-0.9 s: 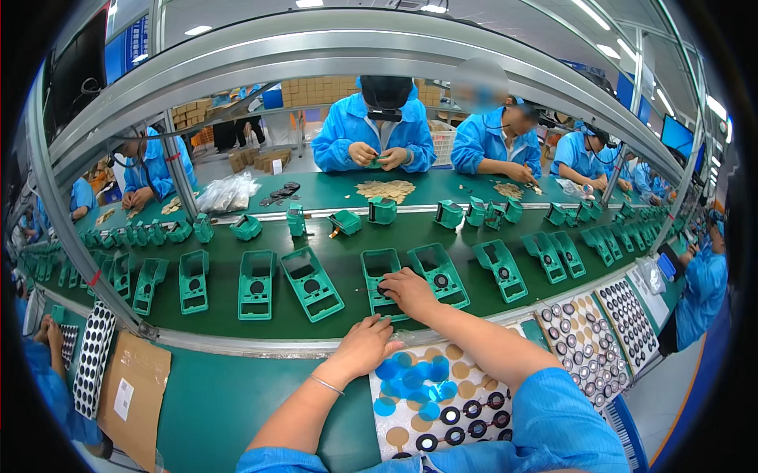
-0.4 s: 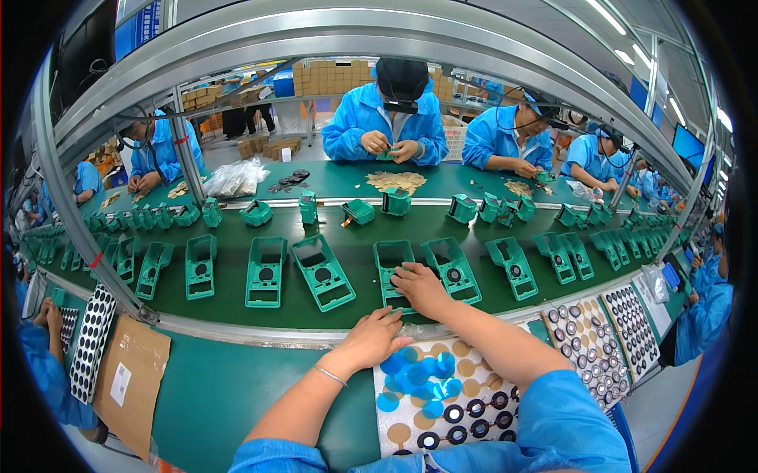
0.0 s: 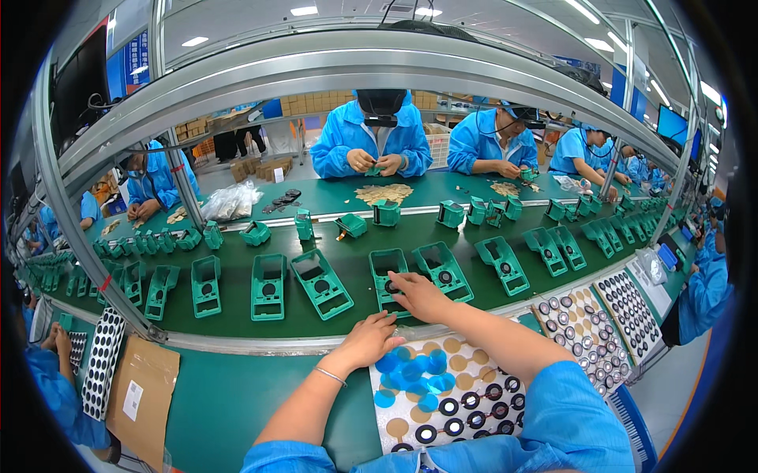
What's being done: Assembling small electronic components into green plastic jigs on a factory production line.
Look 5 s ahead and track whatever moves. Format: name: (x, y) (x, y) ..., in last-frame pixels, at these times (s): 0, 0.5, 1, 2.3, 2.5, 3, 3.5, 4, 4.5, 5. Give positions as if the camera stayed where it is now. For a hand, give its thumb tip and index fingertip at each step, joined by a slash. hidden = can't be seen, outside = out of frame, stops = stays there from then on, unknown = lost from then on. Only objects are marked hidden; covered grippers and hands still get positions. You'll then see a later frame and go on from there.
round black speaker: (512, 383) (512, 383) hidden (428, 357) (424, 359) (421, 369) (438, 352) (410, 319) (333, 291) (337, 289)
left hand: (401, 341)/(395, 327) (389, 331)/(388, 330) (395, 329)/(396, 320) (412, 356)/(418, 355) (413, 361)/(415, 360) (408, 368)/(410, 369) (388, 369)/(382, 369) (351, 328)/(344, 308) (342, 330)/(342, 320) (345, 332)/(347, 319)
right hand: (395, 297)/(392, 276) (420, 281)/(415, 260) (485, 373)/(486, 370) (428, 371)/(423, 342) (425, 374)/(421, 345) (428, 382)/(415, 357) (446, 359)/(436, 337) (415, 328)/(409, 312) (349, 295)/(344, 286) (348, 296)/(343, 290)

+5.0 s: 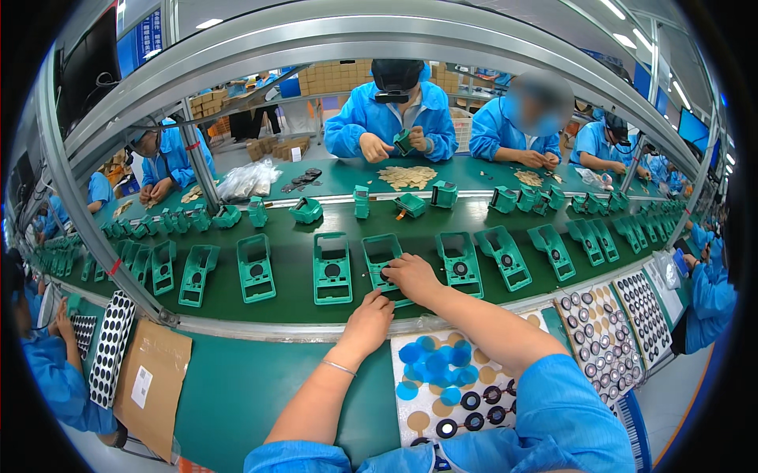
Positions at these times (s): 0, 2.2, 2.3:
green plastic housing: (387, 268) (416, 268) (426, 270)
left hand: (390, 318)/(392, 305) (403, 287)/(417, 272) (413, 293)/(427, 279)
right hand: (392, 280)/(386, 274) (527, 364)/(525, 356) (526, 364)/(525, 357)

